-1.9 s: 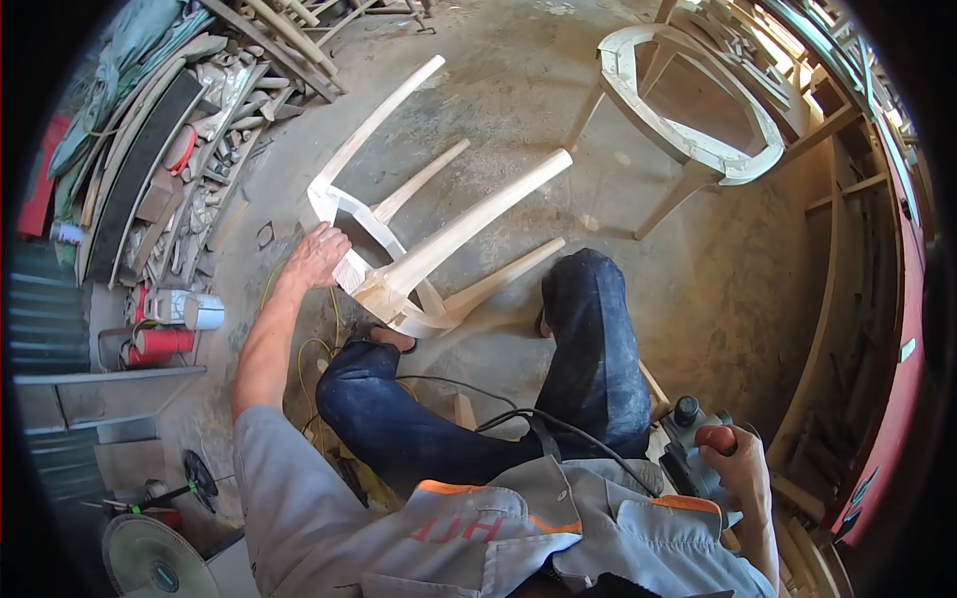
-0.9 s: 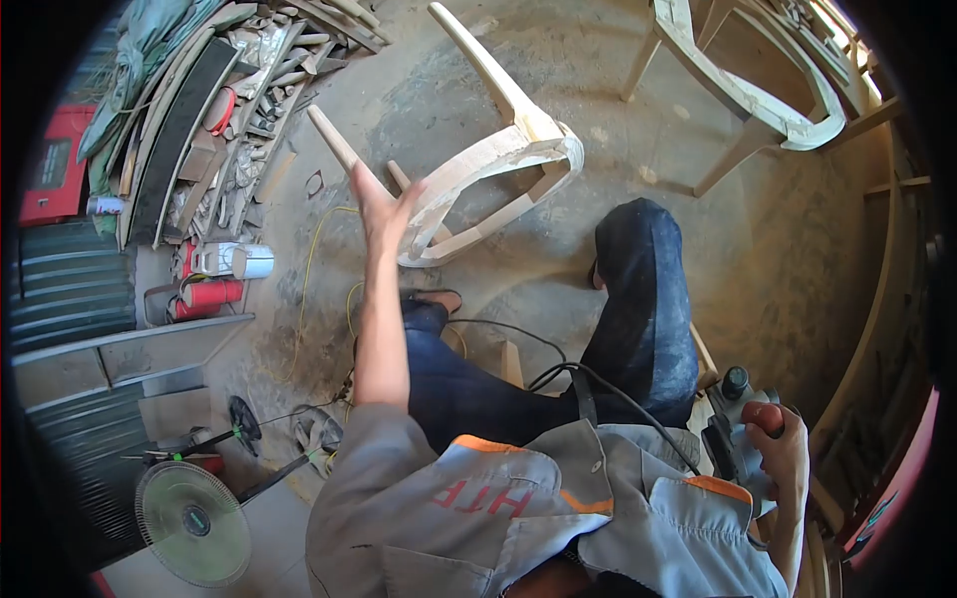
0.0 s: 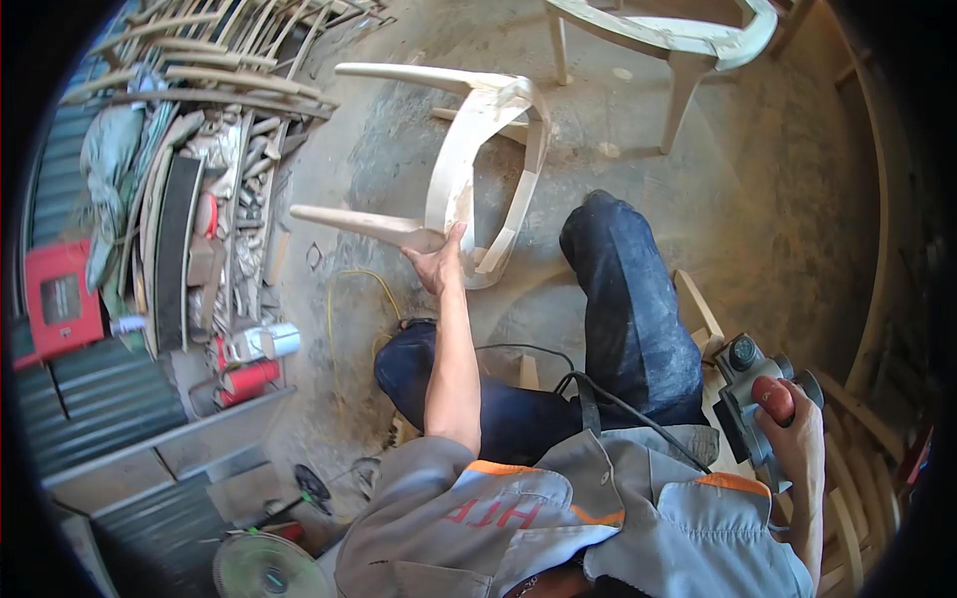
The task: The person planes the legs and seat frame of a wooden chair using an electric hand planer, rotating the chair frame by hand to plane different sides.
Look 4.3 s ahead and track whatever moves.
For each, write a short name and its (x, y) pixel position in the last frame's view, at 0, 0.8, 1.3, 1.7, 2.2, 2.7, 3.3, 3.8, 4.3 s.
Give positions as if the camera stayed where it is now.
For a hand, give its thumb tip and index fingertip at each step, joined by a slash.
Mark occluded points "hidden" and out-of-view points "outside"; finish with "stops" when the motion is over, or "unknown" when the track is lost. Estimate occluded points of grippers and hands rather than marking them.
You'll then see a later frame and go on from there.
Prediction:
wooden chair frame: (456, 157) (474, 170) (452, 198) (433, 223) (428, 210) (424, 218) (424, 213) (426, 214) (432, 210)
grey electric planer with red handle: (757, 407) (752, 402) (734, 411) (725, 418) (640, 349) (493, 248) (490, 228) (441, 205) (429, 172)
left hand: (460, 228)/(399, 251) (443, 251)/(402, 223) (447, 263)/(410, 248) (425, 273)/(402, 275) (377, 249)/(379, 269) stops
right hand: (761, 420)/(778, 384) (754, 421)/(769, 387) (739, 430)/(750, 405) (734, 429)/(742, 413) (691, 410)/(712, 291) (507, 264)/(521, 225) (507, 255)/(522, 215) (428, 185)/(440, 163) (404, 145)/(406, 136)

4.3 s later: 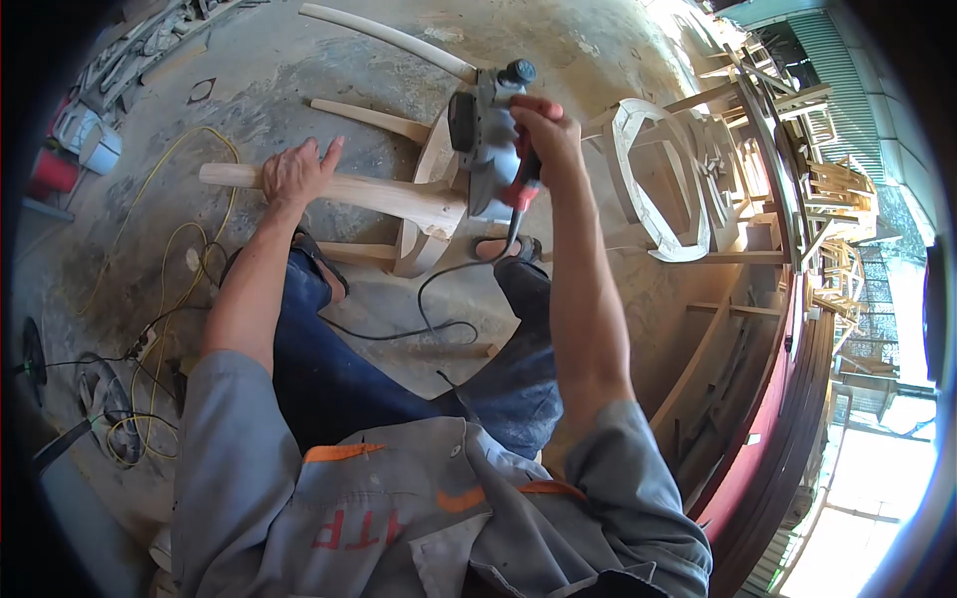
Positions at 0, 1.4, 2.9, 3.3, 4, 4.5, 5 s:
wooden chair frame: (411, 161) (403, 152) (418, 143) (414, 144) (410, 155) (410, 151) (405, 147)
grey electric planer with red handle: (498, 145) (485, 157) (489, 193) (494, 172) (501, 108) (495, 204) (480, 189)
left hand: (341, 139)/(314, 158) (354, 143)/(323, 156) (386, 151)/(359, 170) stops
right hand: (516, 113)/(516, 108) (511, 142)/(515, 133) (501, 228)/(526, 203) (513, 191)/(532, 175) (519, 67)/(516, 68) (508, 211)/(524, 191) (492, 221)/(520, 195)

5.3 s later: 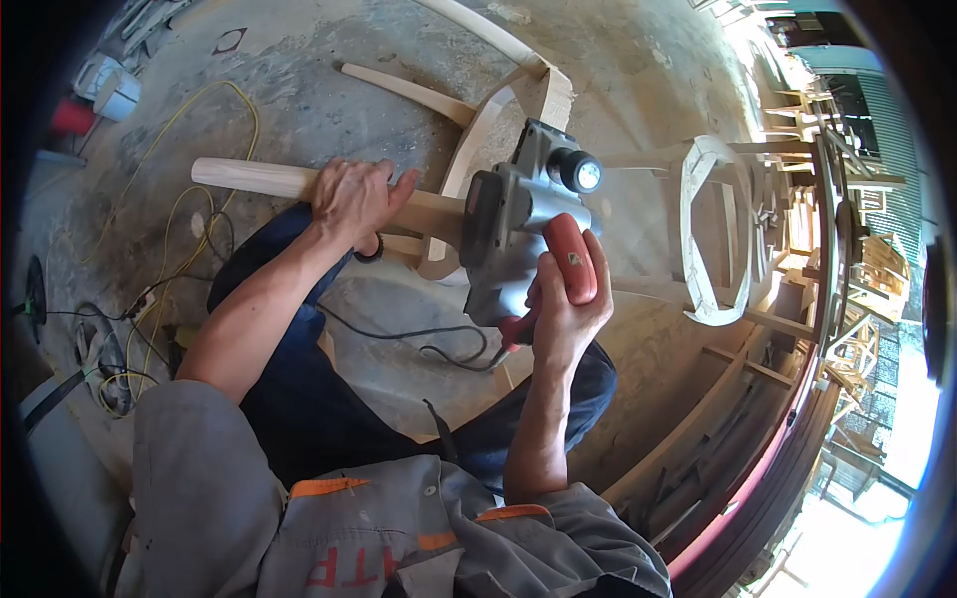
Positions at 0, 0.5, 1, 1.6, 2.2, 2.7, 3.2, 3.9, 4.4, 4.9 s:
wooden chair frame: (441, 154) (439, 157) (431, 160) (446, 160) (475, 130) (470, 120) (464, 142) (454, 138) (449, 134) (447, 150)
grey electric planer with red handle: (528, 227) (539, 205) (557, 132) (541, 233) (560, 270) (550, 267) (550, 229) (560, 168) (587, 102) (557, 203)
left hand: (413, 173)/(381, 185) (414, 174)/(383, 189) (415, 173)/(384, 184) (411, 172)/(382, 180) (393, 168)/(364, 177) (395, 160)/(367, 167) (409, 171)/(382, 180) (410, 178)/(382, 187) (415, 176)/(388, 182) (411, 171)/(389, 179)
right hand: (547, 257)/(581, 235) (578, 196)/(596, 176) (596, 87)/(595, 86) (566, 226)/(583, 204) (511, 299)/(567, 269) (511, 316)/(556, 281) (542, 260)/(579, 236) (594, 140)/(601, 133) (608, 55)/(614, 63) (595, 187)/(599, 177)

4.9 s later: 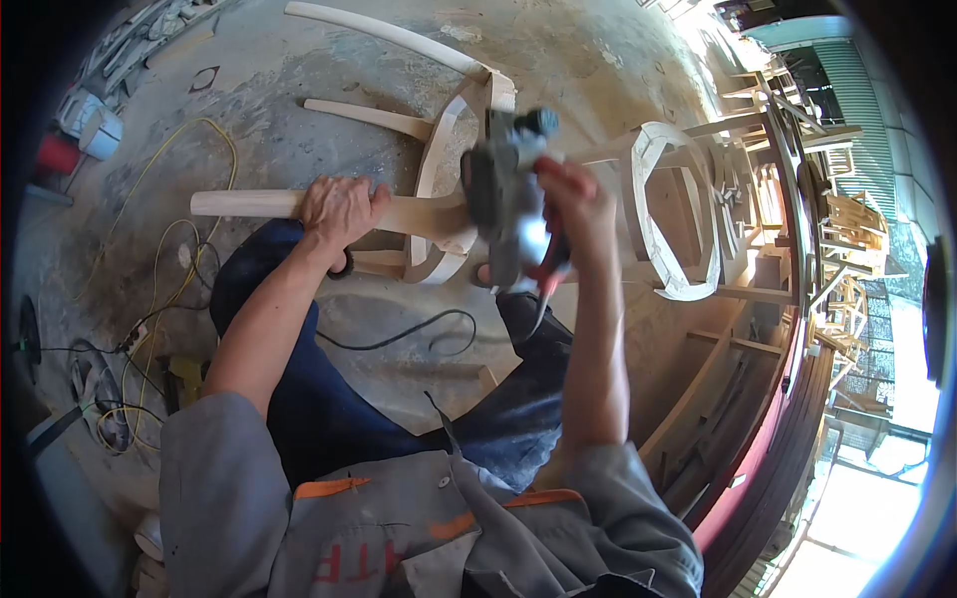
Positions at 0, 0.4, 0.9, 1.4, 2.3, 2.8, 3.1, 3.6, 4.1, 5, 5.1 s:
wooden chair frame: (411, 164) (414, 160) (417, 157) (418, 156) (398, 147) (413, 156) (429, 156) (421, 150) (416, 146) stops
grey electric planer with red handle: (511, 197) (494, 245) (488, 220) (500, 180) (514, 84) (511, 151) (502, 236) (503, 194) (505, 166) (516, 85) (520, 83)
left hand: (381, 186)/(361, 195) (381, 186)/(360, 196) (384, 188)/(364, 198) (387, 189)/(365, 200) (387, 186)/(367, 197) (383, 185)/(364, 195) (384, 184)/(368, 194) (397, 188)/(383, 199) stops
right hand: (542, 178)/(547, 170) (494, 287)/(526, 262) (492, 257)/(524, 230) (525, 173)/(542, 159) (526, 38)/(529, 42) (538, 128)/(538, 117) (508, 268)/(532, 242) (521, 213)/(546, 194) (534, 156)/(550, 144) (534, 42)/(532, 43) (543, 47)/(539, 47)

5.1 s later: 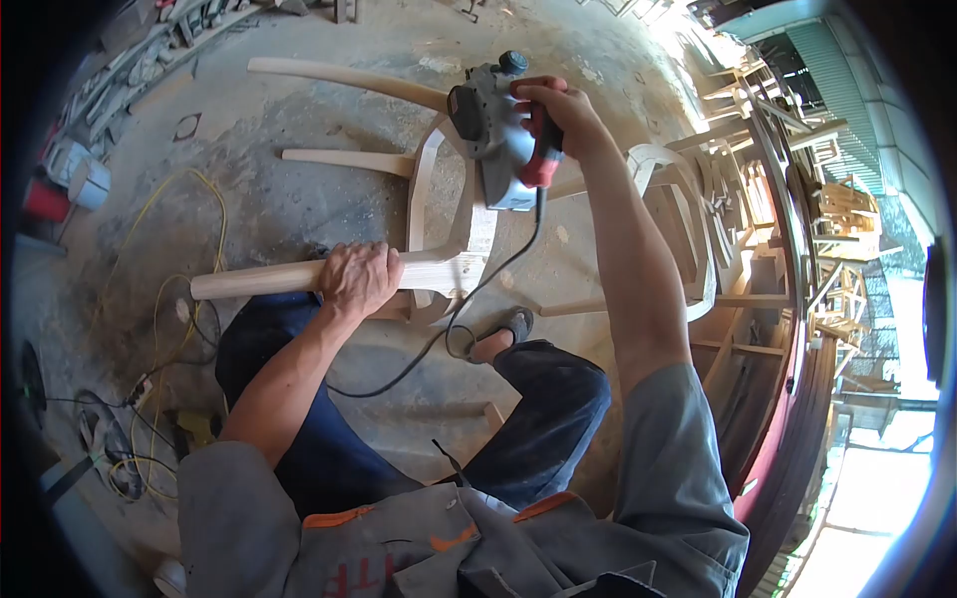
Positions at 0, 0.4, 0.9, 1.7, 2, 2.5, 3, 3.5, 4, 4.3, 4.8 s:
wooden chair frame: (401, 202) (429, 215) (422, 196) (419, 219) (419, 218) (412, 213) (411, 207) (403, 209) (398, 210) stops
grey electric planer with red handle: (502, 132) (567, 268) (568, 329) (560, 315) (529, 303) (489, 275) (494, 257) (494, 239) (489, 220) (487, 210) (482, 192)
left hand: (393, 251)/(380, 261) (393, 248)/(376, 256) (383, 217)/(351, 238) (384, 223)/(356, 235) (391, 228)/(369, 244) (388, 240)/(373, 255) stops
right hand: (523, 90)/(519, 90) (584, 255)/(589, 240) (555, 329)/(559, 320) (562, 325)/(576, 298) (535, 334)/(558, 304) (490, 320)/(520, 290) (508, 289)/(532, 263) (513, 253)/(533, 233) (516, 214)/(531, 198) (512, 196)/(527, 180) (508, 163)/(517, 149)

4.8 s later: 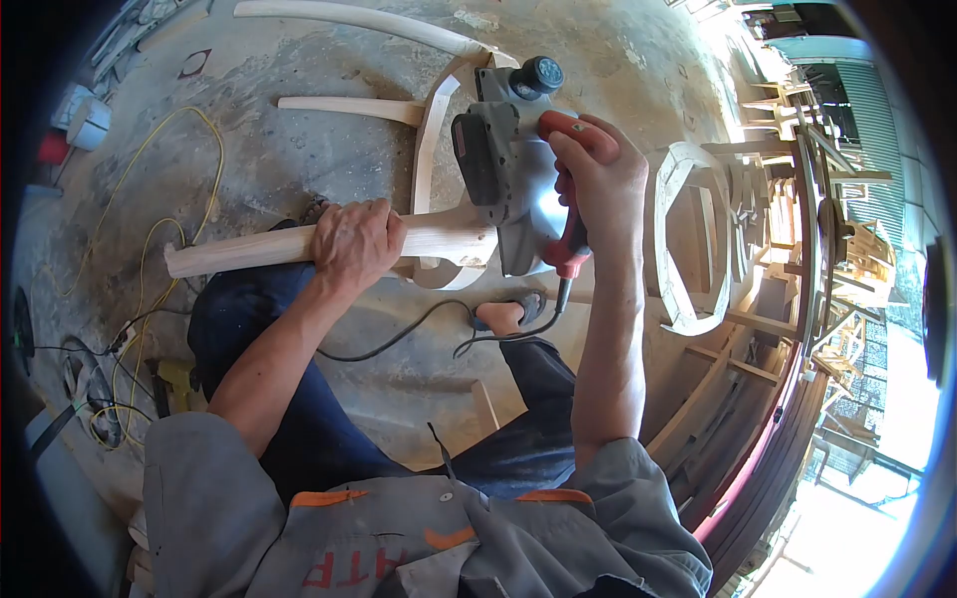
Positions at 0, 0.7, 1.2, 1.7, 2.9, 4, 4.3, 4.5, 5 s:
wooden chair frame: (404, 170) (398, 171) (412, 166) (408, 164) (399, 159) (416, 165) (441, 157) (434, 151) (422, 144)
grey electric planer with red handle: (519, 167) (521, 94) (524, 246) (524, 213) (516, 148) (545, 268) (548, 298) (536, 300) (518, 305)
left hand: (394, 214)/(380, 222) (396, 209)/(382, 220) (398, 211)/(389, 217) (397, 218)/(390, 224) (397, 223)/(395, 217) (375, 205)/(353, 211) (372, 197)/(344, 210) (356, 194)/(329, 203) (350, 200)/(332, 207)
right hand: (559, 138)/(569, 123) (549, 45)/(544, 42) (540, 288)/(566, 261) (551, 234)/(575, 215) (551, 117)/(564, 101) (560, 276)/(580, 235) (515, 343)/(554, 299) (497, 356)/(541, 303) (493, 371)/(526, 320)

